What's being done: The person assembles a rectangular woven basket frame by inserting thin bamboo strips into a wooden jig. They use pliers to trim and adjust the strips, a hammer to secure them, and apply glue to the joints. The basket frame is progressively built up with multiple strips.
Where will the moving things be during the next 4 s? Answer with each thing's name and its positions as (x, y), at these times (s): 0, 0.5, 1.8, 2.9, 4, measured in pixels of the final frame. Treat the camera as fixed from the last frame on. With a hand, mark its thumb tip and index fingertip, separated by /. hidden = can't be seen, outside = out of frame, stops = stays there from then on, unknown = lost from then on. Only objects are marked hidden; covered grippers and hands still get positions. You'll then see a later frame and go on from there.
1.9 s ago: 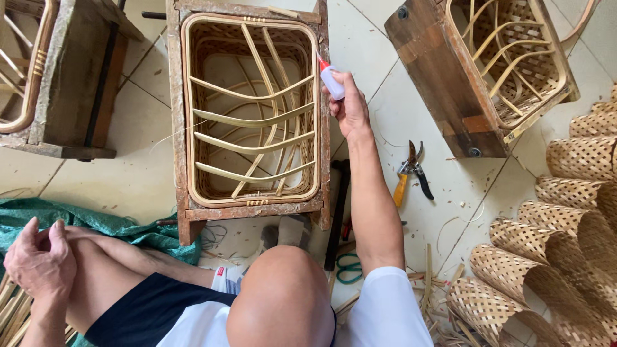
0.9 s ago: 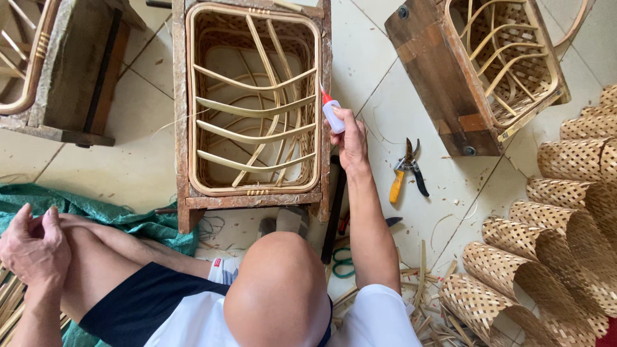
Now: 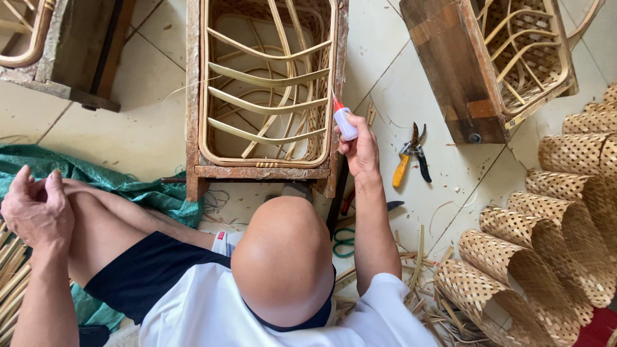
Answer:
small white glue bottle with red nozzle: (344, 122) (344, 155) outside (326, 101) (343, 39)
wooden jig holding a woven basket frame: (267, 77) (267, 77) (267, 77) (252, 95) (254, 89)
left hand: (55, 186)/(34, 179) (49, 186)/(24, 178) (61, 192)/(39, 187) (194, 173)/(163, 146) (190, 168)/(167, 146)
right hand: (353, 116)/(343, 118) (352, 150)/(342, 152) outside (339, 94)/(325, 85) (357, 27)/(347, 24)

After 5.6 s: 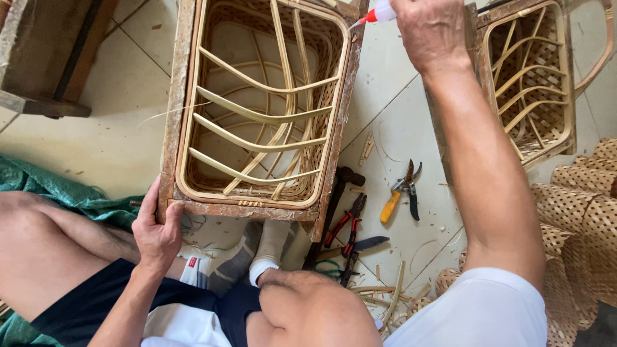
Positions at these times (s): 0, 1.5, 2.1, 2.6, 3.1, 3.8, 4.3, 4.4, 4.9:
small white glue bottle with red nozzle: hidden (321, 11) outside outside outside (200, 1) (182, 81) (181, 85) (178, 121)
wooden jig holding a woven basket frame: (266, 102) (246, 104) (242, 103) (244, 104) (246, 106) (254, 105) (255, 103) (255, 102) (259, 105)
left hand: (179, 201)/(159, 176) (180, 204)/(158, 181) (181, 204)/(156, 181) (181, 205)/(155, 182) (175, 205)/(155, 185) (173, 206)/(155, 186) (169, 205)/(155, 187) stops

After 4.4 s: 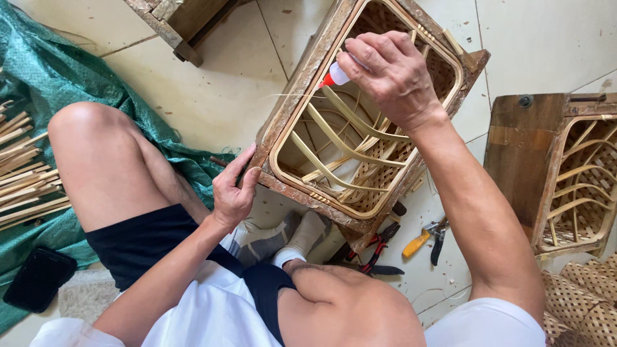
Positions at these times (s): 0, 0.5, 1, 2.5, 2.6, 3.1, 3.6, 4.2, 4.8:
small white glue bottle with red nozzle: (339, 73) (320, 102) (312, 108) (458, 189) (460, 187) (456, 175) (438, 157) (353, 88) (334, 76)
left hand: (256, 169)/(251, 148) (253, 169)/(250, 150) (253, 168)/(248, 150) (196, 155)/(198, 141) (162, 168)/(155, 152) (71, 250)/(64, 240) (87, 238)/(58, 229) (270, 142)/(256, 115) (288, 140)/(273, 97)
right hand: (357, 66)/(345, 56) (331, 93)/(320, 84) (321, 108)/(312, 94) (451, 179)/(461, 184) (451, 173)/(462, 180) (428, 142)/(440, 144) (426, 127)/(427, 94) (351, 87)/(351, 65) (346, 64)/(338, 59)

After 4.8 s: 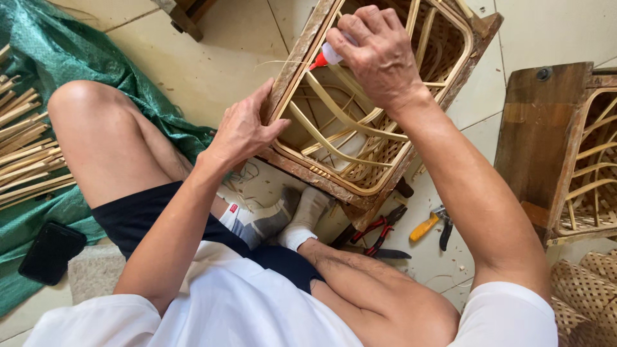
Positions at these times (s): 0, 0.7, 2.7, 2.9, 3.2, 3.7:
small white glue bottle with red nozzle: (335, 52) (354, 22) hidden hidden (552, 152) (602, 269)
wooden jig holding a woven basket frame: (368, 92) (371, 93) (372, 89) (371, 92) (377, 81) (377, 81)
left hand: (287, 122)/(271, 76) (284, 120)/(269, 81) (289, 121)/(276, 83) (295, 130)/(277, 93) (188, 141)/(182, 126) (128, 160)/(113, 140)
right hand: (347, 39)/(338, 33) (367, 7)/(364, 9) unknown

